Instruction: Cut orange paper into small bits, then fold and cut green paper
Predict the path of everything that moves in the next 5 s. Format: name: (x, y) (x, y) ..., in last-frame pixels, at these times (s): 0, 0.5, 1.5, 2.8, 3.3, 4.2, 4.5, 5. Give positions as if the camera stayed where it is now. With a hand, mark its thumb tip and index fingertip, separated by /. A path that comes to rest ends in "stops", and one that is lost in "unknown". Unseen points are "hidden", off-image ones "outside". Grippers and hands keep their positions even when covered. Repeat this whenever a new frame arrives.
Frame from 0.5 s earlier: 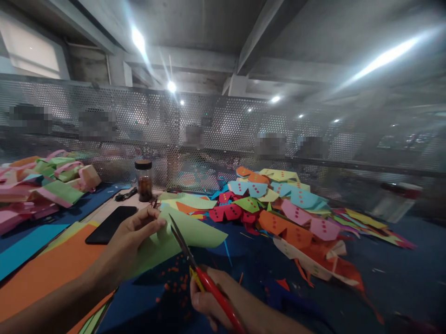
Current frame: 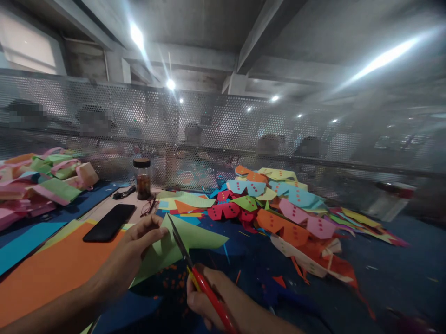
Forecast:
light green paper sheet: (171, 243) (172, 244) (172, 250) (173, 253) stops
red and yellow handled scissors: (192, 269) (192, 271) (190, 274) (190, 276) stops
left hand: (170, 228)/(162, 229) (169, 226)/(161, 228) (166, 228)/(160, 234) (167, 231)/(163, 237) stops
right hand: (193, 304)/(194, 307) (188, 304)/(189, 307) (186, 312)/(189, 305) (184, 311)/(193, 306) (186, 309)/(191, 306) (186, 310)/(192, 308) (187, 310)/(190, 308) (181, 314)/(191, 312)

